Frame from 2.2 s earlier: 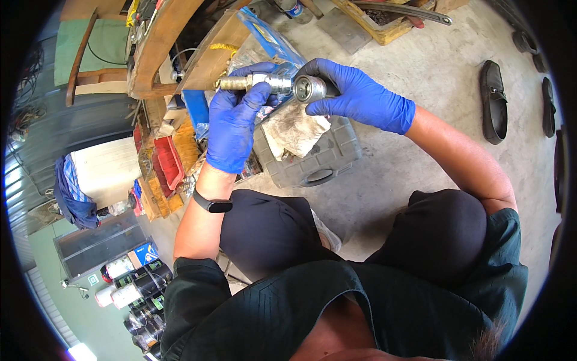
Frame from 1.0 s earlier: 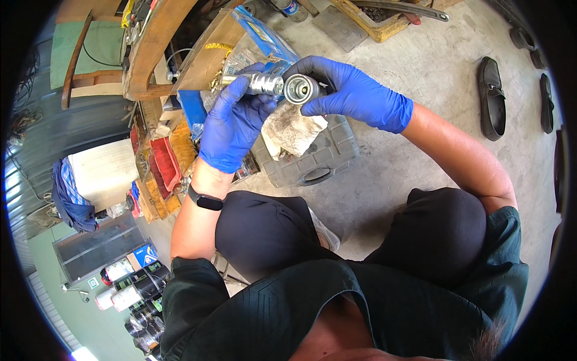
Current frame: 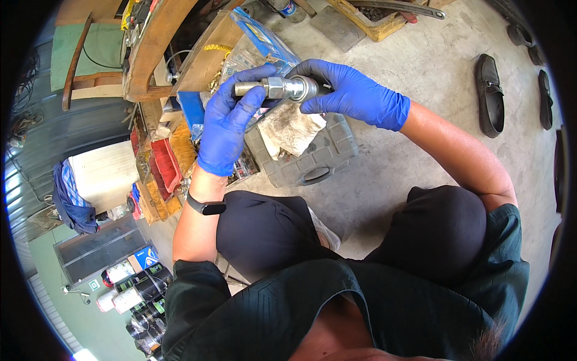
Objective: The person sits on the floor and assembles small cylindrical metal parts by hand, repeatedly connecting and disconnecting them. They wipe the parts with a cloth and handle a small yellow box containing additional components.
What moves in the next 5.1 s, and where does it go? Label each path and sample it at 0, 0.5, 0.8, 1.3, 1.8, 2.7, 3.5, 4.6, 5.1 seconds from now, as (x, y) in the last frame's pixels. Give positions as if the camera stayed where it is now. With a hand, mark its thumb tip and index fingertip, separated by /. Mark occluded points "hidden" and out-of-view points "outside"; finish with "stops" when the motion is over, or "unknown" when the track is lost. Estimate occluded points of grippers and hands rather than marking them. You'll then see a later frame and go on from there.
metal male coupler plug with brass barb: (272, 88) (280, 109) (297, 146) (314, 164) (309, 157) (323, 95) (331, 17) (324, 77) (319, 111)
metal female coupler socket: (305, 88) (312, 104) (328, 135) (336, 159) (332, 153) (288, 90) (309, 89) (276, 79) (294, 122)
left hand: (261, 89)/(270, 73) (281, 114)/(281, 99) (304, 160)/(300, 137) (312, 171)/(308, 159) (307, 162)/(304, 156) (307, 94)/(311, 80) (294, 79)/(314, 80) (269, 93)/(275, 66) (307, 147)/(305, 122)
right hand: (302, 111)/(289, 78) (317, 123)/(302, 91) (337, 152)/(315, 125) (335, 179)/(330, 149) (326, 174)/(336, 157) (323, 109)/(313, 89) (331, 14)/(318, 6) (326, 94)/(314, 66) (327, 122)/(309, 98)

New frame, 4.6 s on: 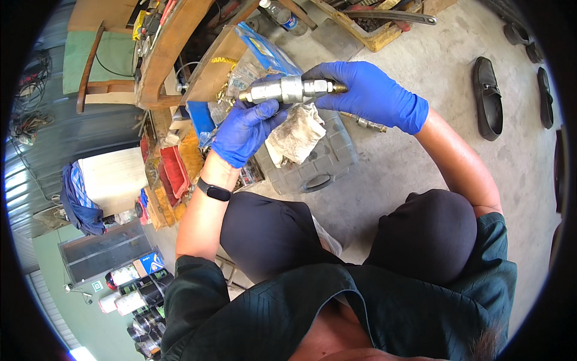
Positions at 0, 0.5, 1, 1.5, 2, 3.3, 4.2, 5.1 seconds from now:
metal male coupler plug with brass barb: (318, 88) (316, 119) (315, 141) (313, 155) (311, 150) (315, 153) (316, 150) (315, 139)
metal female coupler socket: (275, 90) (293, 130) (295, 148) (295, 161) (291, 155) (293, 158) (297, 156) (292, 142)
left hand: (269, 103)/(275, 78) (305, 153)/(305, 130) (303, 155)/(302, 140) (299, 166)/(300, 152) (304, 172)/(307, 143) (303, 169)/(303, 148) (312, 170)/(307, 145) (308, 162)/(306, 133)
right hand: (320, 103)/(309, 78) (323, 130)/(306, 108) (318, 154)/(325, 136) (311, 168)/(325, 157) (308, 161)/(318, 151) (314, 165)/(319, 148) (308, 161)/(323, 155) (317, 154)/(316, 133)

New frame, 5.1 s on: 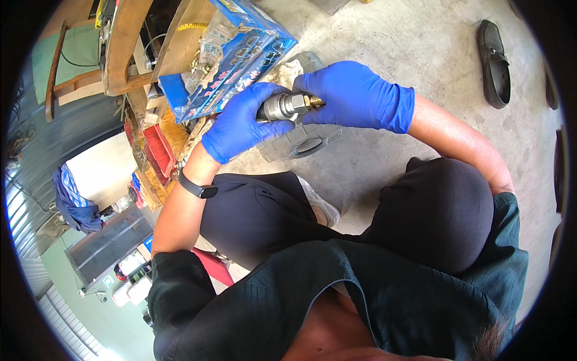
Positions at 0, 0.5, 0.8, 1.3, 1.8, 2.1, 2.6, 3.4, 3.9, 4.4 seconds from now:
metal male coupler plug with brass barb: (300, 102) (302, 103) (294, 108) (294, 106) (295, 113) (298, 117) (313, 105) (273, 41) (270, 41) (362, 43)
metal female coupler socket: (274, 107) (275, 108) (273, 112) (273, 113) (274, 119) (278, 120) (286, 106) (312, 56) (310, 59) (380, 50)
left hand: (294, 129)/(289, 95) (293, 127)/(291, 90) (286, 126)/(285, 95) (294, 135)/(287, 106) (291, 134)/(284, 109) (293, 133)/(289, 106) (296, 122)/(297, 89) (302, 73)/(294, 46) (305, 69)/(293, 43) (289, 79)/(295, 71)
right hand: (304, 119)/(302, 95) (297, 120)/(306, 99) (283, 112)/(311, 119) (294, 123)/(305, 102) (295, 124)/(308, 110) (293, 115)/(307, 134) (302, 91)/(312, 120) (303, 79)/(309, 48) (300, 81)/(308, 59) (379, 59)/(387, 53)

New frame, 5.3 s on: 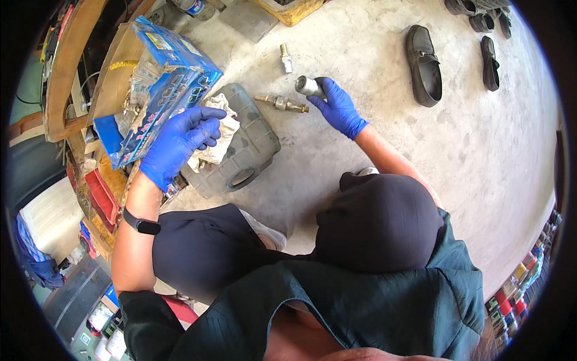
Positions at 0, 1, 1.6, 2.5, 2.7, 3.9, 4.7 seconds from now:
metal male coupler plug with brass barb: (286, 60) (286, 60) (295, 63) (314, 82) stops
metal female coupler socket: (309, 87) (249, 110) (231, 111) (221, 109) (239, 99) hidden (229, 102)
metal male coupler plug with brass barb: (270, 99) (270, 99) (270, 99) (273, 74) (278, 74) (261, 87) (243, 84)
metal female coupler socket: (289, 106) (289, 106) (289, 106) (285, 91) (290, 92) (314, 89) (294, 114)
left hand: (215, 122)/(225, 114) (260, 133)/(260, 91) (238, 128)/(235, 95) (234, 116)/(230, 101) (249, 109)/(245, 97) (276, 96)/(271, 85) (244, 114)/(237, 102)
right hand: (309, 98)/(314, 84) (281, 95)/(269, 82) (293, 68)/(293, 61) (281, 104)/(277, 90) (285, 108)/(272, 89) (284, 113)/(287, 83) (285, 97)/(276, 89)

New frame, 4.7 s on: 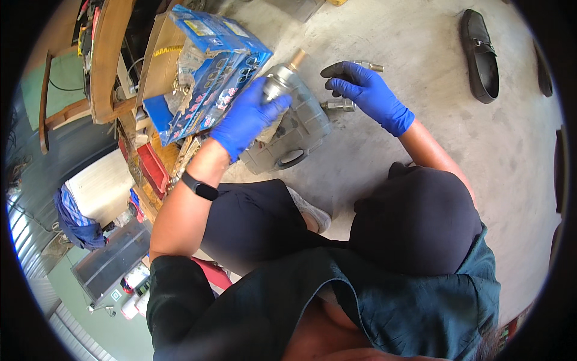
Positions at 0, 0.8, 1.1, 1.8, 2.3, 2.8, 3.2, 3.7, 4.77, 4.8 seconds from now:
metal female coupler socket: (275, 87) (226, 85) (269, 104) (262, 72) (261, 74) (259, 80) (264, 82) (254, 88) (256, 79) (256, 78)
metal male coupler plug with brass barb: (288, 69) (222, 59) (229, 55) (252, 46) (254, 39) (256, 43) (255, 50) (254, 57) (263, 64) (263, 63)
stained white cloth rag: (269, 129) (255, 75) (330, 63) (276, 65) (281, 64) (281, 67) (283, 69) (290, 73) (283, 94) (283, 92)
left hand: (290, 99)/(283, 85) (244, 91)/(224, 79) (277, 105)/(264, 81) (245, 56)/(268, 70) (240, 57)/(271, 77) (236, 65)/(267, 74) (238, 66)/(274, 84) (249, 74)/(261, 69) (271, 86)/(250, 66) (271, 85)/(250, 66)
right hand: (332, 82)/(323, 72) (259, 80)/(258, 63) (268, 84)/(265, 76) (265, 73)/(266, 50) (269, 46)/(276, 33) (267, 53)/(273, 37) (272, 56)/(277, 39) (279, 54)/(287, 40) (287, 69)/(266, 55) (287, 67)/(266, 54)

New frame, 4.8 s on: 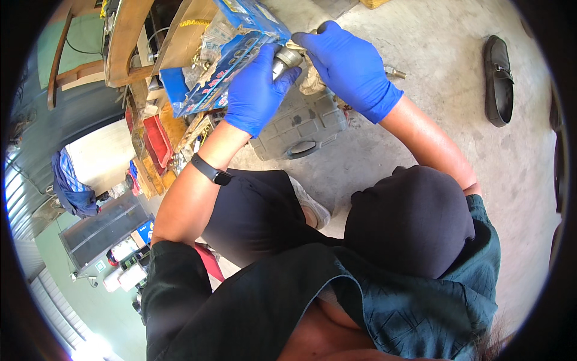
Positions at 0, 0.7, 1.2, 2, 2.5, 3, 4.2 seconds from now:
metal female coupler socket: (283, 61) (282, 71) (271, 66) (268, 63) (259, 65) (274, 71) (266, 84)
metal male coupler plug with brass barb: (298, 45) (292, 39) (279, 32) (264, 34) (253, 33) (263, 38) (264, 49)
stained white cloth rag: (312, 78) (312, 74) (328, 62) (339, 78) (299, 99) (308, 94) (403, 64)
left hand: (298, 71)/(279, 49) (268, 43)/(293, 62) (255, 42)/(289, 53) (248, 39)/(274, 43) (236, 41)/(264, 36) (257, 43)/(277, 40) (246, 47)/(288, 52)
right hand: (317, 55)/(299, 39) (311, 63)/(298, 43) (328, 43)/(326, 20) (293, 102)/(275, 88) (295, 81)/(279, 67) (303, 78)/(296, 62) (417, 23)/(417, 15)

